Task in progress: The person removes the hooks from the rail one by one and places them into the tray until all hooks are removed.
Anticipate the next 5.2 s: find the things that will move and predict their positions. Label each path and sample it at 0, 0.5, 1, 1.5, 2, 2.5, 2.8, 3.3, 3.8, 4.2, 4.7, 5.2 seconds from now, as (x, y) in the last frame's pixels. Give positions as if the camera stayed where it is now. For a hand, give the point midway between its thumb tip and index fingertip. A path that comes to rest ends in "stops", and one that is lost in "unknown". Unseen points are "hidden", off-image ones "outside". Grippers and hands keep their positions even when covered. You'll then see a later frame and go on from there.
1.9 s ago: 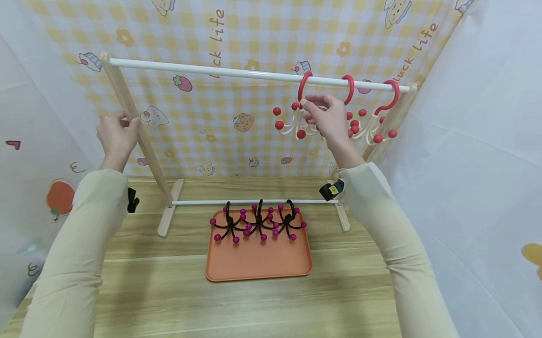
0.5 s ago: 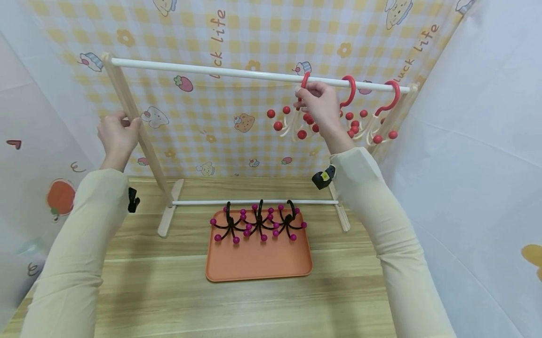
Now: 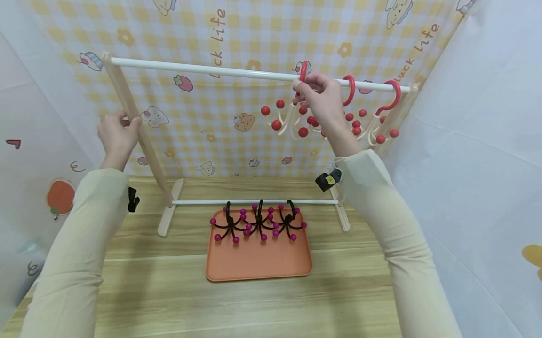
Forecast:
red and cream multi-prong hook: (294, 106) (279, 137) (267, 165) (254, 189) (241, 209) (234, 226) (232, 234) (229, 248) (229, 251) stops
right hand: (293, 81) (279, 112) (263, 143) (249, 169) (236, 191) (228, 211) (226, 222) (223, 238) (221, 245) (220, 250) (219, 252) (235, 236)

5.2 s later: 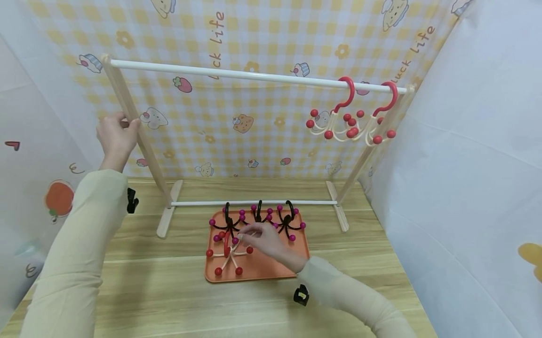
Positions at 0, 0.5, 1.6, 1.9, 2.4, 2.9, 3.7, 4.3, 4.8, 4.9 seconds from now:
red and cream multi-prong hook: (335, 113) (335, 113) (335, 113) (335, 113) (335, 114) (335, 113) (330, 119) (308, 165) (289, 198) (287, 203)
right hand: (235, 237) (267, 195) (343, 102) (357, 92) (346, 93) (345, 92) (342, 93) (314, 143) (293, 178) (289, 183)

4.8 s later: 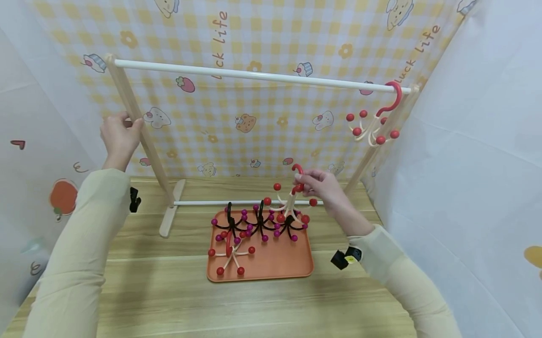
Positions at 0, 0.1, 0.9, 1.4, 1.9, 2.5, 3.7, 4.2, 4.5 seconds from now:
red and cream multi-prong hook: (290, 198) (288, 203) (272, 239) (267, 248) (266, 252) stops
right hand: (294, 177) (291, 183) (272, 223) (266, 236) (263, 244) (270, 233) (337, 140) (381, 105) (401, 96)

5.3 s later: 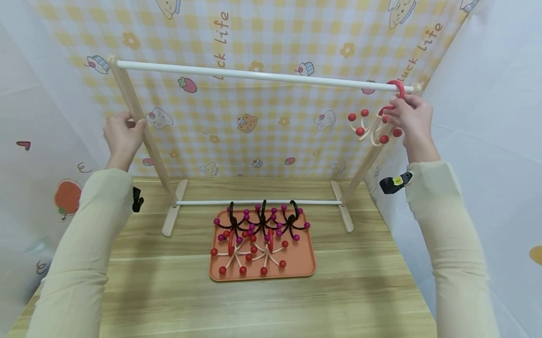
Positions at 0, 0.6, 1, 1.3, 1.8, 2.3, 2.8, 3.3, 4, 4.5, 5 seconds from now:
red and cream multi-prong hook: (379, 116) (378, 108) (371, 127) (362, 146) (340, 178) (326, 202) (313, 224) (304, 240) (300, 246) (296, 249) (296, 249)
right hand: (391, 94) (393, 85) (386, 98) (371, 119) (348, 155) (331, 182) (317, 208) (307, 225) (304, 234) stops

